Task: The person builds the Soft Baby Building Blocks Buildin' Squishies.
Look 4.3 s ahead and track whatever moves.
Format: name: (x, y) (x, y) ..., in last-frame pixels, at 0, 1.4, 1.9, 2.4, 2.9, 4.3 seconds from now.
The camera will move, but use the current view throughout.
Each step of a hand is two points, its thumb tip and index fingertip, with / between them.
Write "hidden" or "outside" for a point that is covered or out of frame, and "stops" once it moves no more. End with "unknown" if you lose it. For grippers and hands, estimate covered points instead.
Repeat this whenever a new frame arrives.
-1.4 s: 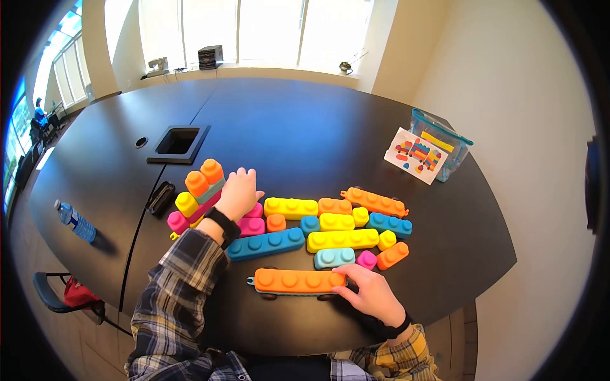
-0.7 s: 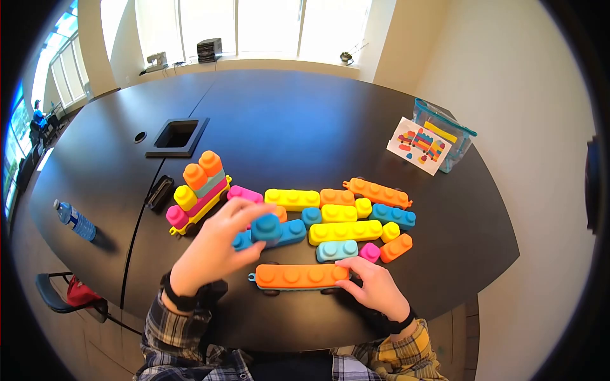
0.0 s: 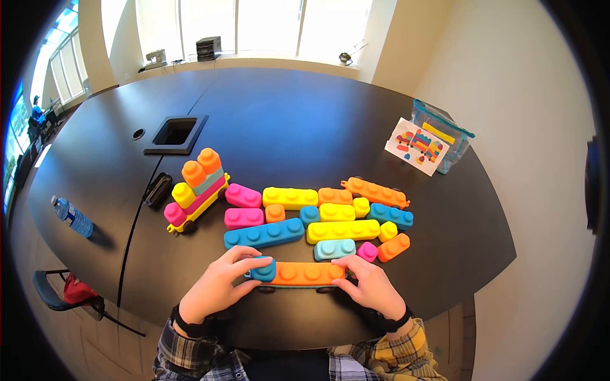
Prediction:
small blue one-stud block: (263, 270) (252, 277) (242, 278) (244, 277) (252, 276) (263, 268)
yellow three-stud block: (290, 197) (290, 197) (289, 197) (292, 189) (321, 267) (313, 271)
right hand: (333, 279)/(336, 262) (338, 265)/(341, 244) (314, 197)/(314, 187) (312, 188)/(318, 176) (349, 268)/(350, 250) (334, 279)/(333, 251)

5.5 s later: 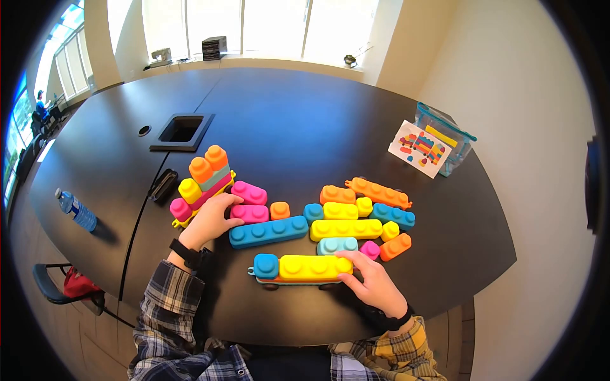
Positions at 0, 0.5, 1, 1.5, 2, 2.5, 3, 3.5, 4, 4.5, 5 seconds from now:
yellow three-stud block: (315, 268) (313, 268) (319, 267) (318, 267) (320, 267) (306, 279) stops
pink two-stud block: (250, 214) (266, 234) (277, 263) (278, 263) (278, 263) (278, 263) (278, 262) (277, 262) (280, 274) stops
pink two-stud block: (249, 192) (249, 192) (249, 192) (251, 195) (254, 198) (313, 231) (336, 259) (329, 263) (331, 264) (330, 264) (326, 276)
long blue four-stud block: (269, 231) (269, 231) (269, 231) (269, 231) (269, 231) (269, 231) (269, 231) (269, 231) (269, 231) (270, 231) (303, 246)
left hand: (242, 219)/(240, 201) (253, 248)/(257, 219) (263, 274)/(272, 249) (248, 216)/(253, 202) (241, 199)/(248, 188) (299, 244)/(304, 216) (268, 280)/(275, 247) (268, 277)/(278, 244) (244, 237)/(255, 212) (245, 244)/(244, 225) (264, 266)/(263, 225)
right hand: (338, 274)/(338, 252) (336, 273)/(336, 251) (335, 274)/(335, 252) (335, 273)/(335, 251) (336, 274)/(336, 251) (331, 254)/(342, 208) (346, 275)/(347, 241) (337, 276)/(335, 250) (339, 275)/(336, 251) (339, 275)/(336, 250) (345, 265)/(368, 208)

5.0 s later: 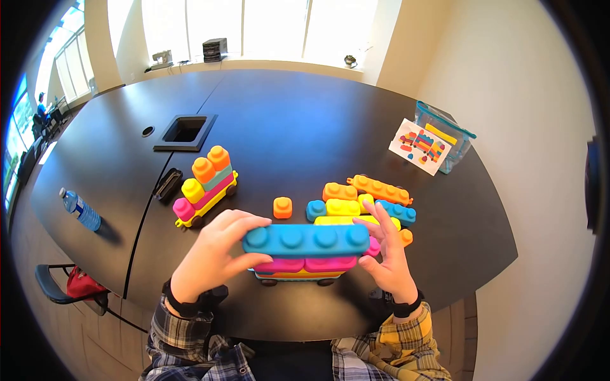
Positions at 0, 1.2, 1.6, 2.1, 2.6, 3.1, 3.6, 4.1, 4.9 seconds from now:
light blue wagon base with long orange block: (299, 278) (299, 278) (299, 278) (299, 278) (299, 278) (299, 278) (299, 278) (301, 277) (294, 176)
small blue one-stud block: (265, 274) hidden hidden hidden hidden hidden hidden hidden (268, 164)
yellow three-stud block: (308, 273) (308, 273) (308, 273) (308, 273) (308, 273) (308, 273) (308, 273) (308, 273) (302, 166)
pink two-stud block: (279, 265) (279, 265) (279, 265) (279, 265) (279, 265) (279, 265) (279, 265) (281, 269) (276, 155)
pink two-stud block: (331, 264) (331, 264) (331, 264) (331, 264) (331, 264) (331, 264) (331, 264) (329, 271) (314, 159)
long blue four-stud block: (306, 240) (308, 251) (312, 251) (315, 249) (311, 250) (312, 250) (312, 251) (312, 253) (297, 142)
small orange one-stud block: (282, 208) (282, 208) (282, 208) (282, 208) (283, 208) (263, 205) (266, 243) (267, 244) (267, 126)
left hand: (268, 260)/(267, 220) (275, 266)/(271, 231) (270, 249)/(273, 230) (271, 243)/(275, 224) (284, 219)/(288, 198) (259, 217)/(266, 183) (261, 256)/(271, 220) (266, 273)/(267, 242) (264, 162)/(258, 148)
right hand: (347, 259)/(369, 203) (342, 258)/(341, 237) (342, 258)/(343, 238) (343, 258)/(346, 230) (342, 259)/(349, 234) (342, 259)/(348, 233) (342, 259)/(348, 235) (335, 277)/(338, 251) (317, 169)/(322, 146)

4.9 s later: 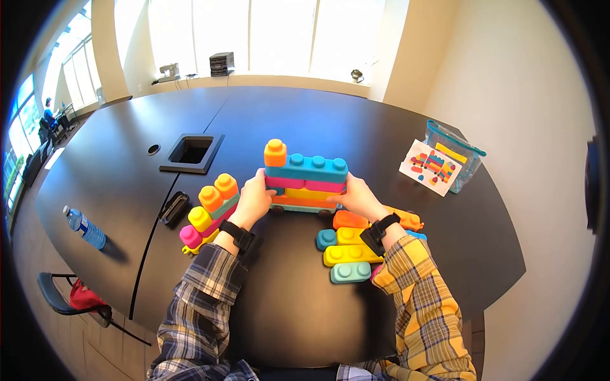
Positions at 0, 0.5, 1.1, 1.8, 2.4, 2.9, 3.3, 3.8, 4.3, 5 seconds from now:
yellow wagon with stepped stack of blocks: (211, 214) (211, 214) (221, 215) (230, 212) stops
orange wheeled wagon base: (404, 218) (404, 218) (404, 218) (390, 216) (394, 199) (314, 305) (316, 312) (326, 308) (327, 307) (324, 303)
left hand: (272, 188)/(267, 173) (254, 199)/(241, 167) (261, 210)/(247, 175) (266, 254)/(266, 221) (262, 287)/(262, 269) (272, 298)/(274, 268) (289, 317)/(295, 287) (288, 318)/(296, 290) (289, 316)/(296, 291) (290, 313)/(297, 286)
right hand: (327, 196)/(332, 172) (331, 200)/(336, 173) (333, 199)/(339, 174) (387, 207)/(389, 192) (400, 211)/(401, 193) (326, 311)/(318, 283) (323, 315)/(315, 290) (352, 307)/(351, 292) (354, 303)/(356, 293) (418, 239)/(423, 231)

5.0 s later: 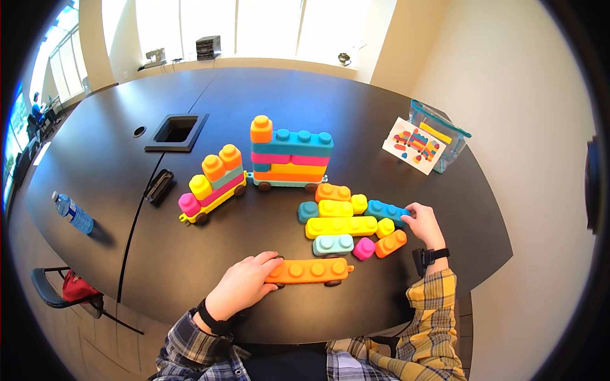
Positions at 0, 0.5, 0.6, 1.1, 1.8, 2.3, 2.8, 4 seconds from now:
blue three-stud block: (389, 211) (318, 248) (302, 267) (300, 268) (298, 267) (296, 267) (295, 267) hidden
small yellow one-stud block: (359, 203) (359, 203) (359, 203) (359, 203) (359, 203) (358, 202) (363, 198) (337, 266)
left hand: (274, 286)/(280, 258) (274, 275)/(270, 228) (277, 280)/(278, 238) (274, 273)/(277, 256) stops
right hand: (402, 215)/(406, 207) (345, 254)/(349, 238) (328, 269)/(330, 250) (320, 273)/(325, 256) (315, 273)/(323, 258) (362, 204)/(363, 193) (366, 200)/(369, 192) (337, 272)/(341, 255)

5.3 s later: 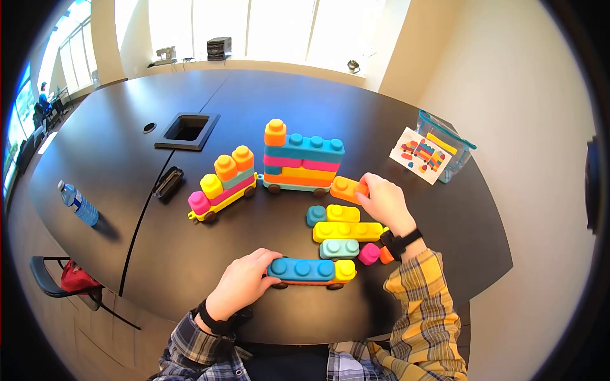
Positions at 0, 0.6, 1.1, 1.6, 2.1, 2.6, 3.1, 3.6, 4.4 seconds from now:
blue three-stud block: (301, 270) (326, 270) (326, 270) (326, 270) (326, 270) (326, 270) (326, 270) (326, 270) (326, 278)
orange two-stud block: (349, 190) (293, 263) stops
orange two-stud block: (387, 254) (387, 254) (387, 254) (395, 249) (399, 244) (343, 262) stops
left hand: (279, 279)/(280, 254) (282, 283)/(278, 236) (282, 278)/(284, 247) stops
right hand: (356, 193)/(363, 185) (305, 269)/(306, 250) (304, 273)/(303, 249) (400, 241)/(403, 229) (411, 239)/(412, 231) (354, 262)/(357, 249) (341, 275)/(338, 253) stops

